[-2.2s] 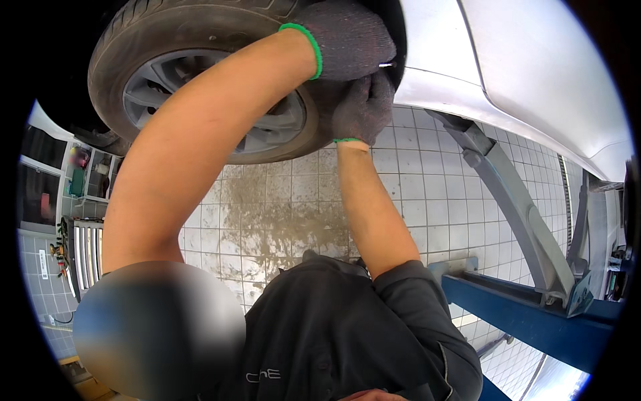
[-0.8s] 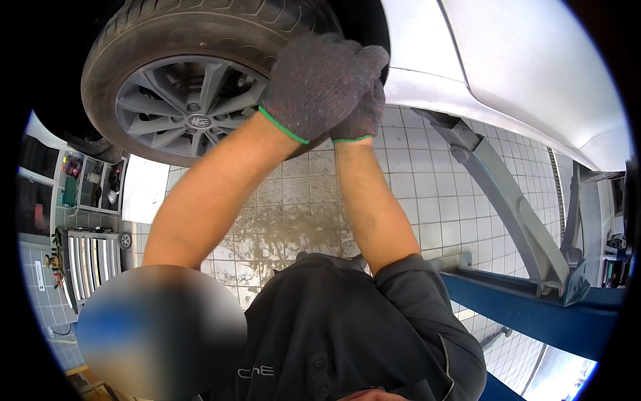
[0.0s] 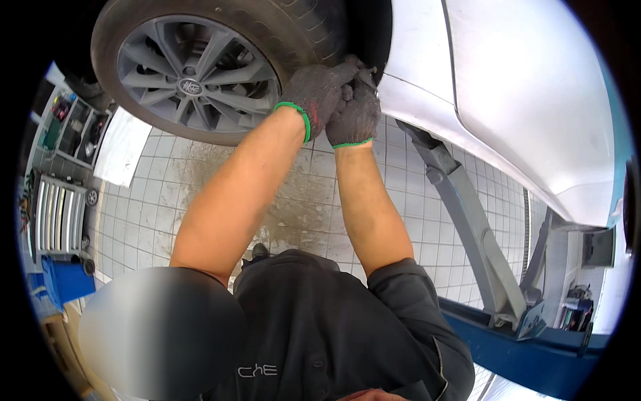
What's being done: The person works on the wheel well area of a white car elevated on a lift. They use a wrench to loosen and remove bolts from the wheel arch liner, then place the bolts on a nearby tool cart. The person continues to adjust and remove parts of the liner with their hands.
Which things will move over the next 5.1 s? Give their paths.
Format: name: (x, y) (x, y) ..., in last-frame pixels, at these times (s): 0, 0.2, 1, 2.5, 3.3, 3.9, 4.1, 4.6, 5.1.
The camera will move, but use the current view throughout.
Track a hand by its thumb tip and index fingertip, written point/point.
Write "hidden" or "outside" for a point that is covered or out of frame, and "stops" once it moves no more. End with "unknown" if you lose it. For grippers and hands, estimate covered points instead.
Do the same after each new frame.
small metal ratchet wrench: (368, 82) (363, 95) (363, 71) (350, 80) (360, 80) (360, 84) (358, 90) (353, 94) (352, 91)
left hand: (356, 66)/(352, 85) (359, 79)/(357, 86) (354, 79)/(353, 70) (335, 64)/(329, 55) (339, 62)/(339, 60) stops
right hand: (362, 71)/(345, 63) (361, 79)/(348, 72) (394, 150)/(376, 144) (353, 120)/(353, 126) (357, 107)/(352, 101) (360, 119)/(359, 116) (360, 124)/(355, 127) (338, 100)/(338, 100) (351, 114)/(353, 111)

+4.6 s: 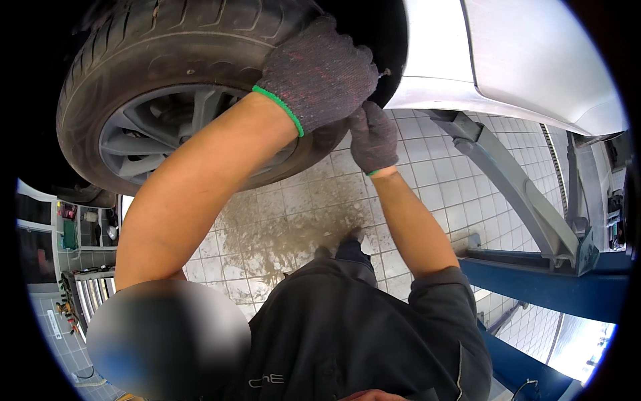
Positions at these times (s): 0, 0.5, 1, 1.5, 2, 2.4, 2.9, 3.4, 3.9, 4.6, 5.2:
small metal ratchet wrench: (369, 101) (370, 101) (382, 93) (382, 91) (382, 90) (383, 89) (386, 89) (378, 89) (373, 111) (384, 94) (385, 91)
right hand: (354, 111)/(353, 110) (379, 126)/(378, 122) (402, 117)/(387, 103) (403, 115)/(385, 101) (410, 111)/(393, 97) (413, 114)/(399, 100) (414, 107)/(397, 95) (396, 115)/(379, 99) (371, 123)/(366, 124) (401, 116)/(394, 109) (413, 117)/(393, 93)

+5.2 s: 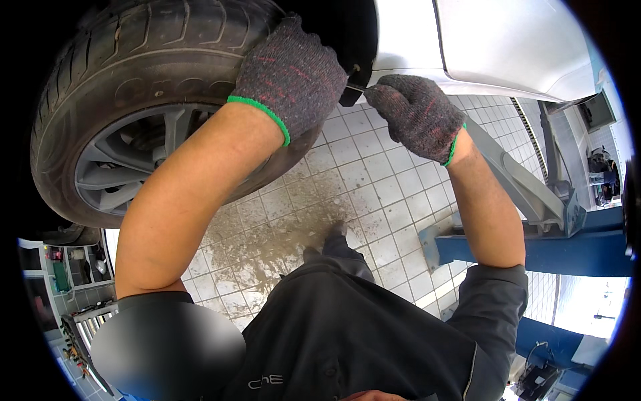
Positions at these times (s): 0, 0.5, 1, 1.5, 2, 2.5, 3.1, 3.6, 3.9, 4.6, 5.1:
small metal ratchet wrench: (356, 87) (356, 86) (351, 90) (342, 95) (353, 91) (351, 83) (347, 105) (344, 108) (354, 94) (352, 95) (346, 97)
left hand: (317, 77)/(316, 75) (317, 77)/(318, 73) (311, 81)/(309, 77) (312, 84)/(305, 81) (315, 80)/(312, 80) (318, 75)/(313, 74) (317, 86)/(308, 85) (316, 85)/(309, 84) (316, 79)/(312, 80) (314, 83)/(309, 82) (314, 84)/(305, 82)
right hand: (386, 110)/(364, 89) (389, 106)/(366, 86) (373, 116)/(358, 99) (328, 106)/(330, 102) (378, 114)/(363, 100) (378, 100)/(354, 82) (351, 126)/(349, 123) (343, 127)/(346, 121) (371, 114)/(360, 105) (363, 118)/(360, 123) (328, 108)/(330, 97)

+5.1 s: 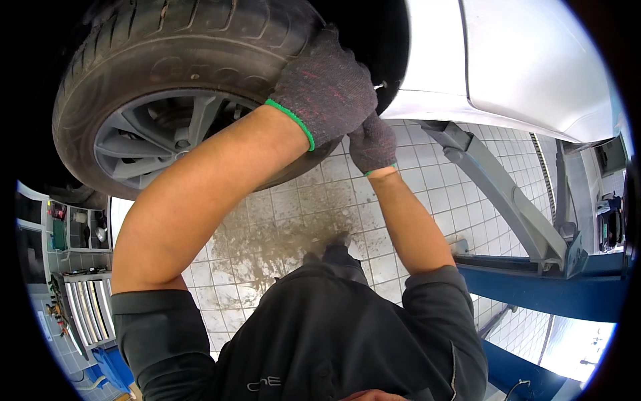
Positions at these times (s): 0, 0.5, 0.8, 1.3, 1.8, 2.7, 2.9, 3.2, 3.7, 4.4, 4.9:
small metal ratchet wrench: (371, 110) (376, 110) (381, 105) (381, 106) (379, 105) (373, 113) (381, 109) (364, 109) (377, 105) (379, 105) (376, 98)
right hand: (352, 119)/(355, 108) (385, 133)/(383, 127) (395, 127)/(385, 112) (392, 120)/(382, 107) (399, 119)/(386, 107) (377, 133)/(380, 142) (357, 126)/(358, 120) (353, 127)/(357, 120) (391, 127)/(381, 111) (391, 125)/(379, 109) (386, 115)/(382, 121)

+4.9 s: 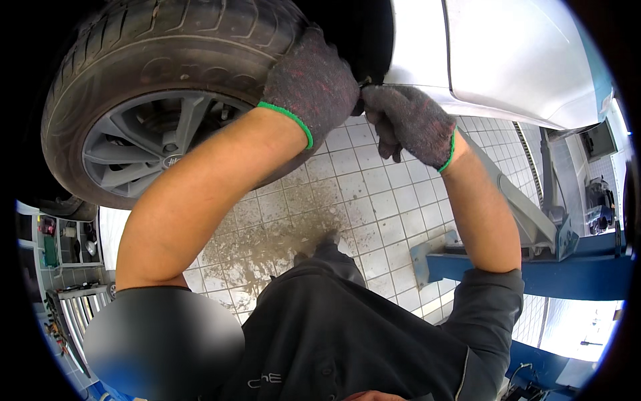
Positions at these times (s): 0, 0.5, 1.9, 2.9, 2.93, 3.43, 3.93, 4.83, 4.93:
small metal ratchet wrench: (362, 94) (359, 106) (363, 103) (361, 103) (362, 104) (362, 113) (349, 117) (365, 102) (365, 101)
right hand: (372, 110)/(368, 116) (338, 120)/(341, 111) (379, 120)/(370, 114) (372, 119)/(364, 128) (373, 122)/(365, 131) (348, 125)/(345, 123) (349, 134)/(352, 131) (371, 116)/(380, 114) (373, 112)/(382, 118)

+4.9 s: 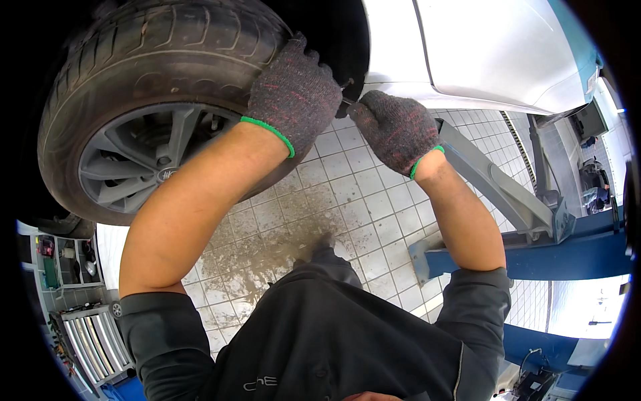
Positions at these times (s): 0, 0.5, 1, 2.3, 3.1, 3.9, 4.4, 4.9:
small metal ratchet wrench: (348, 101) (345, 109) hidden (343, 99) (340, 93) (339, 105) (338, 112) (347, 101)
right hand: (356, 111)/(365, 116) (351, 133)/(352, 139) (322, 119)/(327, 116) (356, 108)/(357, 116) (357, 112)/(346, 115) (325, 116)/(325, 119) (345, 135)/(344, 128) (354, 114)/(360, 117)

